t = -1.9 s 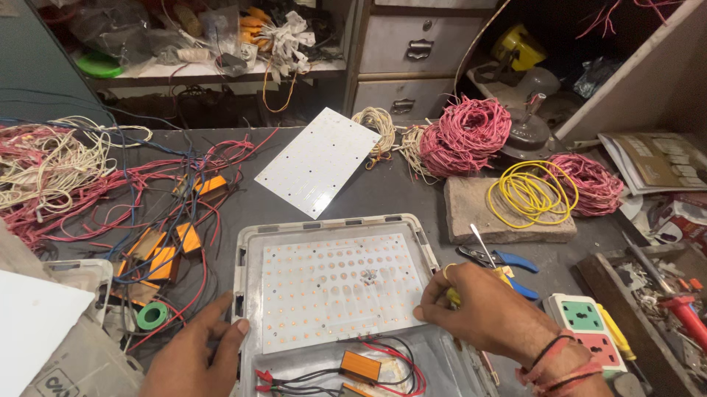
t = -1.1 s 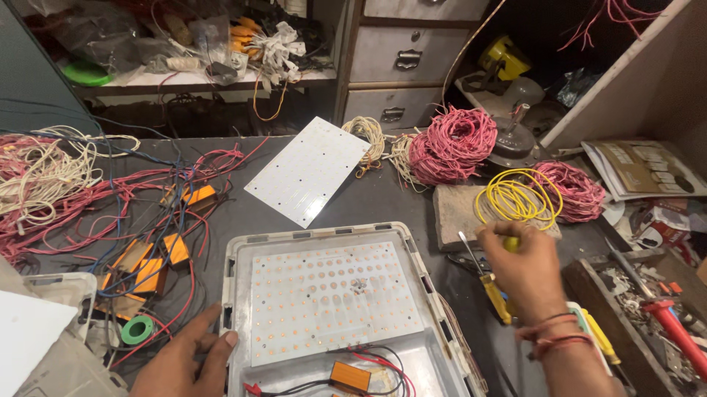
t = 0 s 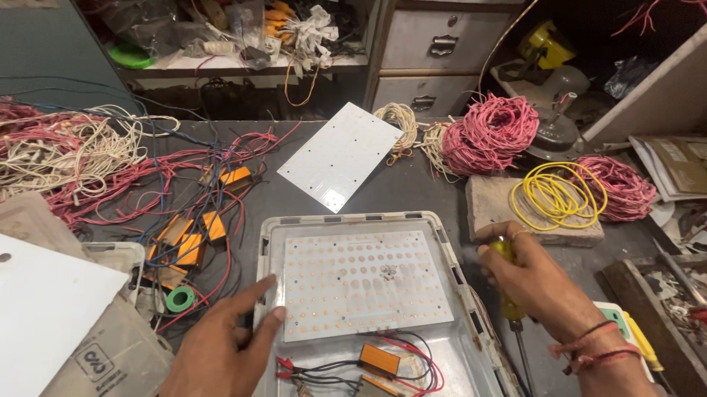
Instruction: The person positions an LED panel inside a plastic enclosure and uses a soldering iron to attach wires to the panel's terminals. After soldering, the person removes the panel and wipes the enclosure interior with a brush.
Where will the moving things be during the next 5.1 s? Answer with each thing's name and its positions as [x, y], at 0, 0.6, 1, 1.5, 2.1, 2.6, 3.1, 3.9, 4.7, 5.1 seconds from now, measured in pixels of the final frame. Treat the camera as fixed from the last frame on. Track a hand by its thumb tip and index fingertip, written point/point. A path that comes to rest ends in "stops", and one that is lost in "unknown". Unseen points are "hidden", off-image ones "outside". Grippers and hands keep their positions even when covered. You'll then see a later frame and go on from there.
grey plastic light enclosure: [376, 325] [376, 325] [376, 325] [368, 321] [371, 296] [377, 298] [376, 298] [374, 300] [372, 302] [368, 307]
LED panel with burn mark: [365, 282] [365, 282] [365, 282] [362, 278] [371, 260] [375, 262] [373, 263] [370, 264] [369, 265] [361, 268]
orange LED drivers with red and black wires: [379, 366] [379, 366] [379, 366] [375, 363] [383, 350] [383, 350] [383, 351] [382, 352] [380, 353] [377, 355]
left hand: [277, 321]/[265, 285] [300, 348]/[269, 276] [302, 348]/[270, 285] [298, 328]/[263, 259] [301, 328]/[268, 234] [296, 336]/[270, 233] [300, 332]/[271, 231] [298, 348]/[267, 234] [295, 348]/[267, 235] [293, 349]/[269, 250]
right hand: [480, 254]/[479, 243] [469, 279]/[473, 265] [439, 278]/[444, 270] [451, 282]/[453, 255] [481, 260]/[481, 240] [481, 254]/[478, 230] [479, 255]/[480, 231] [477, 253]/[474, 231] [473, 255]/[470, 234] [461, 264]/[460, 242]

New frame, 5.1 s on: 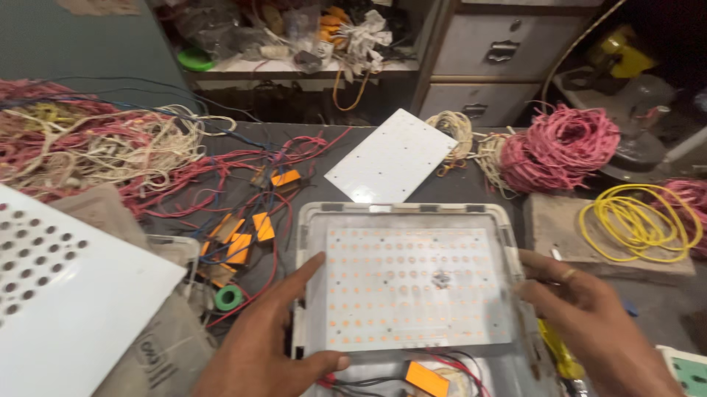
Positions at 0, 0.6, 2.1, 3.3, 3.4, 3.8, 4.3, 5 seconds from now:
grey plastic light enclosure: [420, 329] [425, 335] [449, 335] stops
small yellow flathead screwdriver: [578, 281] [578, 281] [578, 281] [596, 378] [601, 382] [592, 376] [575, 359] [588, 319]
left hand: [342, 363]/[323, 260] [338, 363]/[316, 286] [333, 361]/[314, 278] [351, 356]/[316, 271] [355, 357]/[319, 268] [354, 357]/[312, 268] [359, 357]/[312, 263] [362, 354]/[323, 267]
right hand: [521, 292]/[519, 268] [494, 314]/[504, 273] [580, 343]/[587, 340] outside/[597, 382] outside/[590, 386] outside/[588, 379] [568, 375]/[573, 368] [596, 332]/[605, 336]

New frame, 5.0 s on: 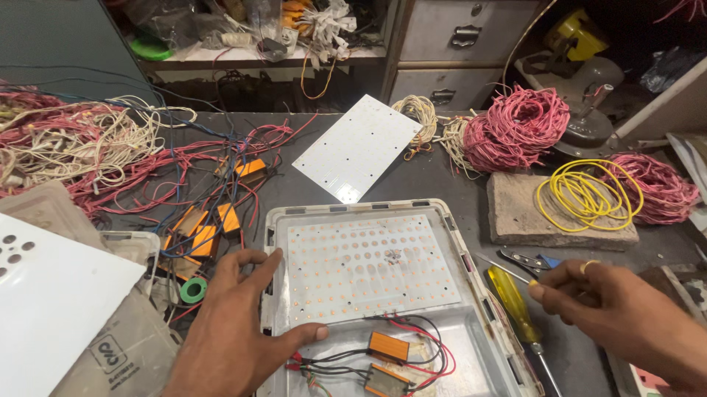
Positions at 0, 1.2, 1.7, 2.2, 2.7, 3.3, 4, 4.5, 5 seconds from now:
LED panel with burn mark: [369, 267] [369, 253] [383, 338] [394, 335] [377, 265] [370, 266] [361, 269] [371, 267] [371, 264]
left hand: [319, 334]/[279, 252] [315, 285]/[255, 242] [263, 374]/[246, 366] [242, 373]/[246, 364] [286, 285]/[285, 264] [319, 294]/[294, 243] [312, 301]/[285, 255] [318, 299]/[286, 251] [314, 304]/[287, 256]
right hand: [541, 296]/[550, 299] [460, 272]/[445, 252] [521, 347]/[512, 341] [520, 334]/[512, 325] [496, 287]/[499, 278] [455, 277]/[460, 277] [480, 259]/[484, 271] [644, 210]/[639, 245] [684, 231]/[681, 280]

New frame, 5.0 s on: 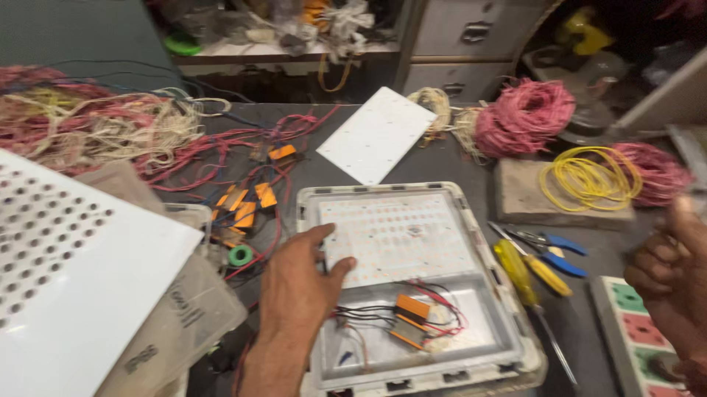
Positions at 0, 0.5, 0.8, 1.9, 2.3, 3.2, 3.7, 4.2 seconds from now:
red soldering iron: outside outside outside [647, 239] [583, 258] [530, 281] [522, 281] [520, 282]
orange LED drivers with red and black wires: [411, 318] [411, 318] [422, 327] hidden hidden [399, 316] stops
left hand: [352, 266]/[327, 226] [430, 278]/[405, 281] [445, 302]/[421, 299] [474, 336]/[458, 298] [471, 336]/[446, 320] [459, 345]/[442, 333] [462, 344]/[443, 330] [466, 346]/[442, 332]
right hand: [680, 203]/[676, 246] outside outside [660, 236]/[659, 238] [600, 257]/[600, 258] [536, 275]/[538, 277] [528, 273]/[527, 278] [522, 277]/[527, 278]

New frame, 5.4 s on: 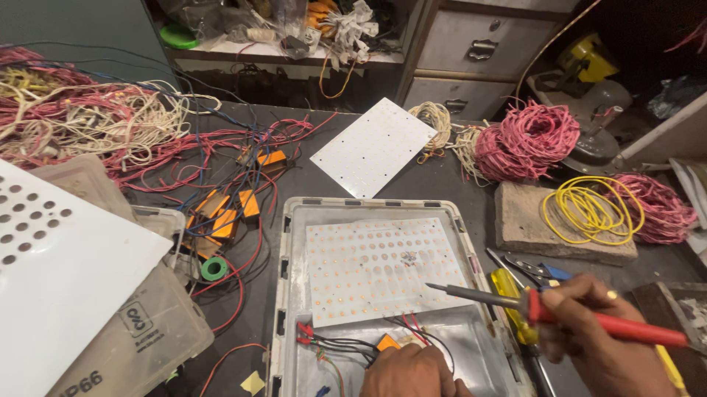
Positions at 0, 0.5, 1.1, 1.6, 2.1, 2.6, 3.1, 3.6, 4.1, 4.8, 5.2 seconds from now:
red soldering iron: [544, 309] [538, 313] [538, 314] [537, 315] [534, 316] [520, 324] [529, 307] [531, 294] [532, 295] [536, 293] [542, 291]
orange LED drivers with red and black wires: [388, 344] [385, 341] [384, 343] [401, 340] [405, 358] [413, 360] [406, 357] [392, 370] [392, 367] [398, 357] [400, 358]
left hand: [447, 381]/[432, 380] [444, 381]/[433, 330] [439, 375]/[414, 368] [437, 365]/[417, 358] [423, 364]/[398, 356] [413, 352]/[396, 337] [433, 345]/[404, 336] [376, 315]/[380, 302] [367, 315]/[371, 294] [388, 319]/[379, 294] [388, 327]/[396, 316]
right hand: [550, 300]/[551, 306] [546, 303]/[548, 310] [548, 305]/[547, 311] [547, 304]/[547, 310] [543, 308]/[542, 313] [523, 314]/[525, 320] [539, 302]/[534, 307] [549, 290]/[546, 286] [547, 293]/[538, 288] [553, 290]/[544, 286] [560, 289]/[550, 286]

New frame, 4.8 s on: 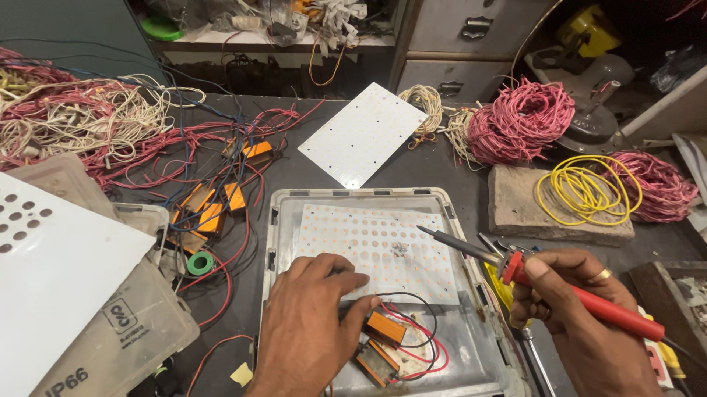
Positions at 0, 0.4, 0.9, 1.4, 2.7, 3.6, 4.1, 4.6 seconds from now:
red soldering iron: [524, 273] [530, 271] [535, 273] [536, 272] [532, 278] [531, 281] [535, 282] [541, 283]
orange LED drivers with red and black wires: [382, 341] [385, 342] [393, 353] [405, 355] [410, 355] stops
left hand: [372, 303]/[363, 279] [372, 312]/[381, 301] [391, 318]/[383, 296] [410, 308]/[396, 277] [412, 321]/[394, 321] [398, 324]/[403, 308] [418, 324]/[401, 311] [418, 318]/[395, 308]
right hand: [540, 270]/[532, 266] [547, 268]/[538, 266] [554, 269]/[545, 265] [555, 269]/[548, 265] [550, 274]/[543, 272] [547, 276]/[538, 277] [551, 277]/[543, 277] [557, 278]/[550, 277]

